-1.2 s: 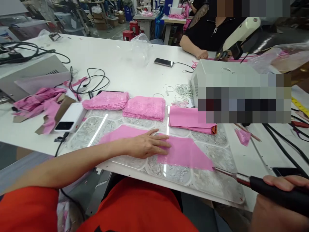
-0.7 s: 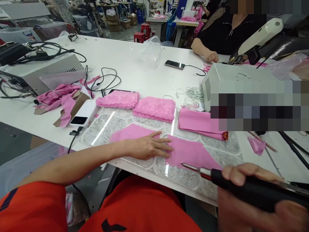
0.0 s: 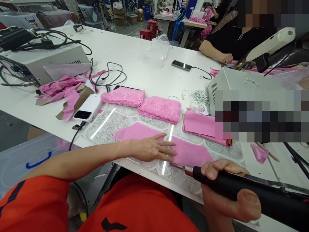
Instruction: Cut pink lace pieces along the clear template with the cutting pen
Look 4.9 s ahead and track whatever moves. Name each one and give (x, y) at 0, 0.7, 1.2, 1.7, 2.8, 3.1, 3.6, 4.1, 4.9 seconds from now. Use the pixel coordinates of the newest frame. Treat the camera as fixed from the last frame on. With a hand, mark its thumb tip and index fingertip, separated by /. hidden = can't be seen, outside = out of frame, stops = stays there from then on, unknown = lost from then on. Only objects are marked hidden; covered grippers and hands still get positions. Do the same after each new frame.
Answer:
black-handled cutting pen: (250, 190) (234, 183) (221, 176) (217, 173) (199, 162) (172, 151) (139, 141) (126, 135) (146, 126)
left hand: (160, 154)/(174, 164) (151, 146)/(161, 149) (144, 153)/(153, 154) (144, 158)/(152, 153) (119, 136)/(131, 138) (111, 135)/(128, 135) (109, 135)/(119, 138) stops
right hand: (244, 190)/(226, 170) (241, 189)/(224, 168) (220, 179)/(205, 160) (214, 176)/(201, 158) (206, 165)/(194, 153) (173, 152)/(168, 140) (132, 138)/(135, 128) (119, 132)/(122, 123) (136, 123)/(138, 117)

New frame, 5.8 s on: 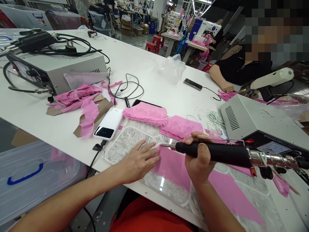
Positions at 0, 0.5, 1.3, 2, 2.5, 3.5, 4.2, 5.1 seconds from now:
black-handled cutting pen: (227, 155) (257, 158) (286, 177) outside (307, 204) (294, 196) (297, 207) (267, 172)
left hand: (154, 164)/(159, 160) (154, 162)/(161, 157) (151, 164)/(159, 160) (185, 206)/(193, 197) (186, 207)/(192, 197) (187, 208)/(191, 196) (186, 209)/(191, 197) (156, 168)/(161, 160)
right hand: (200, 143)/(199, 138) (222, 144)/(218, 140) (250, 160)/(244, 157) (282, 190)/(264, 180) (272, 190)/(258, 178) (259, 179)/(251, 174) (270, 193)/(256, 182) (234, 157)/(230, 153)

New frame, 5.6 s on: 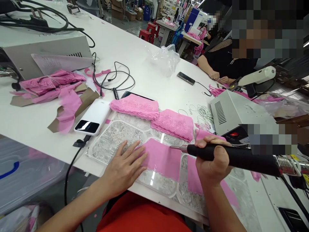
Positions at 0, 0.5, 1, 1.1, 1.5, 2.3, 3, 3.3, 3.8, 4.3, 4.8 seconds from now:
black-handled cutting pen: (241, 157) (225, 149) (215, 146) (209, 143) (202, 141) (192, 145) (177, 150) (179, 150) (298, 171) (292, 179) (286, 176)
left hand: (144, 165)/(149, 155) (139, 168)/(144, 159) (133, 170)/(140, 161) (131, 172)/(137, 162) (130, 173)/(136, 162) (127, 177)/(133, 166) (127, 178)/(132, 166) (127, 177)/(133, 166) (150, 178)/(160, 174) (193, 191)/(198, 184) (194, 192)/(198, 183)
right hand: (216, 147)/(212, 146) (203, 140)/(200, 138) (196, 137)/(193, 135) (188, 135)/(186, 133) (181, 134)/(180, 132) (174, 139)/(173, 137) (159, 145)/(157, 140) (156, 145)/(156, 142) (264, 155)/(251, 150) (261, 162)/(253, 158) (257, 161)/(250, 157)

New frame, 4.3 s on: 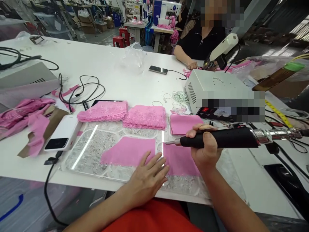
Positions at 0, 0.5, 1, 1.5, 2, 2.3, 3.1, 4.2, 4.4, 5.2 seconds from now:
black-handled cutting pen: (228, 139) (224, 137) (268, 139) (286, 147) (286, 146) (304, 153) (303, 158) outside outside outside
left hand: (165, 176)/(170, 168) (166, 177)/(170, 167) (166, 171)/(173, 164) (168, 160)/(173, 152) stops
right hand: (204, 132)/(201, 130) (201, 132)/(199, 129) (236, 130)/(229, 129) (255, 137)/(246, 136) (249, 135)/(243, 136) (266, 140)/(256, 138) (265, 147)/(256, 144) (275, 154)/(266, 152) (282, 157)/(272, 154) (295, 170)/(287, 168)

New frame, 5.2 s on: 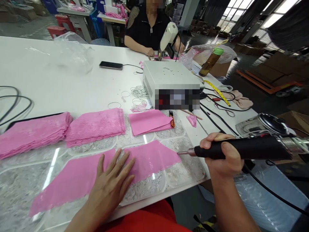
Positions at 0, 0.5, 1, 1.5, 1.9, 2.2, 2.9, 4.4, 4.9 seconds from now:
black-handled cutting pen: (251, 148) (210, 136) (203, 135) (196, 135) (186, 135) (184, 135) (172, 142) (205, 140) (196, 152)
pink fabric-backed lace piece: (151, 159) (151, 159) (151, 159) (151, 159) (151, 159) (151, 159) (151, 159) (151, 159) (148, 153)
left hand: (129, 173)/(136, 159) (127, 173)/(132, 162) (130, 175)/(131, 163) (130, 177)/(130, 163) (130, 178)/(131, 164) (131, 179)/(130, 165) (125, 199)/(130, 183) (133, 209)/(138, 197) (177, 162)/(177, 165)
right hand: (223, 145)/(219, 143) (184, 133)/(181, 131) (177, 133)/(175, 131) (171, 135)/(169, 131) (157, 136)/(157, 133) (156, 136)/(155, 134) (143, 147)/(141, 143) (191, 141)/(182, 133) unknown

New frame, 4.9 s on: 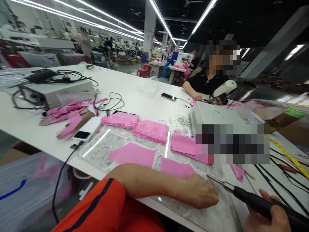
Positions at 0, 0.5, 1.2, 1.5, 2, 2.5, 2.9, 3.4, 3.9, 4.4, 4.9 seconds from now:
black-handled cutting pen: (238, 191) (224, 197) stops
pink fabric-backed lace piece: (134, 155) (134, 155) (129, 161) (128, 160) (118, 103) (111, 117) stops
pink fabric-backed lace piece: (179, 169) (152, 163) (130, 160) (129, 159) (119, 102) (111, 116) stops
sheer pink lace piece: hidden hidden hidden hidden hidden (147, 129) (147, 129) (148, 132) (132, 155) stops
left hand: (207, 196)/(207, 200) (141, 141)/(143, 143) (110, 160)/(116, 154) (110, 156)/(112, 159) (112, 106)/(111, 106) (122, 128)/(123, 129) (140, 128)/(138, 129) (136, 126)/(137, 129) (122, 141)/(124, 144) (135, 129)/(134, 132) (136, 128)/(136, 131)

